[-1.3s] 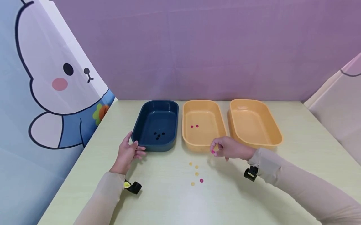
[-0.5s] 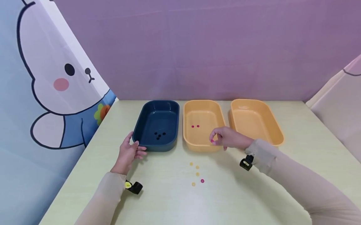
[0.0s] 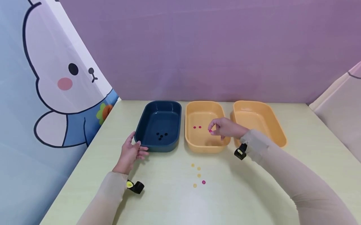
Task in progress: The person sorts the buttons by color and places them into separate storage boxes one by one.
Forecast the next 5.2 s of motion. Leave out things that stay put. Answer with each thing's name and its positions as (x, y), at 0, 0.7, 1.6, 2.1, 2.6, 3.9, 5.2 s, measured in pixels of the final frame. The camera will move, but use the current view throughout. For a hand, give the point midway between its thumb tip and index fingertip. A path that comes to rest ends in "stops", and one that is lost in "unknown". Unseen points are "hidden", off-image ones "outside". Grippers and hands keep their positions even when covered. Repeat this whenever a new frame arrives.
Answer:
small pink button: (210, 131) (204, 119) (202, 121) (205, 124) (205, 128) stops
right hand: (209, 133) (202, 121) (202, 122) (205, 126) (206, 128) (197, 154) (201, 182)

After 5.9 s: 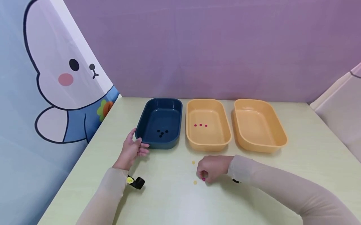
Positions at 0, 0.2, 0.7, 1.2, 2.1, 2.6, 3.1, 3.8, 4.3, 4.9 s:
small pink button: (204, 179) (204, 180) (205, 180) (209, 178) (210, 156) (210, 143) (207, 133) (194, 119) (197, 122) (198, 128)
right hand: (205, 181) (204, 182) (207, 181) (211, 179) (212, 156) (211, 142) (207, 134) (196, 121) (197, 126) (201, 130)

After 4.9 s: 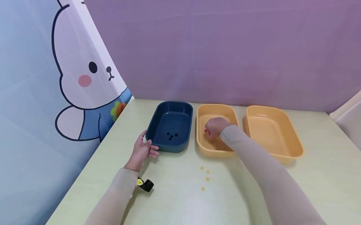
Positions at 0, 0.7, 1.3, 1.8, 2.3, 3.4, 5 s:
small yellow button: (203, 189) (203, 189) (203, 189) (203, 189) (203, 189) (201, 191) (281, 154)
right hand: (211, 135) (210, 142) (205, 170) (204, 179) (204, 189) (201, 191) (282, 156)

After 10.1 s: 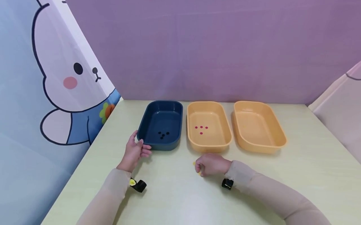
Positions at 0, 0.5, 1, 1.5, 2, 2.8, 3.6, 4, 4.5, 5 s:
small yellow button: (200, 174) (200, 174) (201, 174) (209, 174) (228, 169) (251, 160) (254, 127) (250, 120) (252, 123) (252, 127)
right hand: (200, 175) (201, 174) (202, 175) (211, 175) (229, 169) (253, 161) (258, 129) (254, 122) (255, 123) (256, 128)

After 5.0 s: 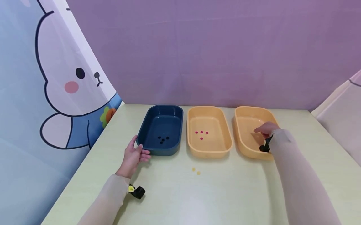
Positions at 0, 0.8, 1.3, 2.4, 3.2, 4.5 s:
right hand: (257, 133) (255, 134) (255, 135) (234, 129) (207, 156) (201, 173)

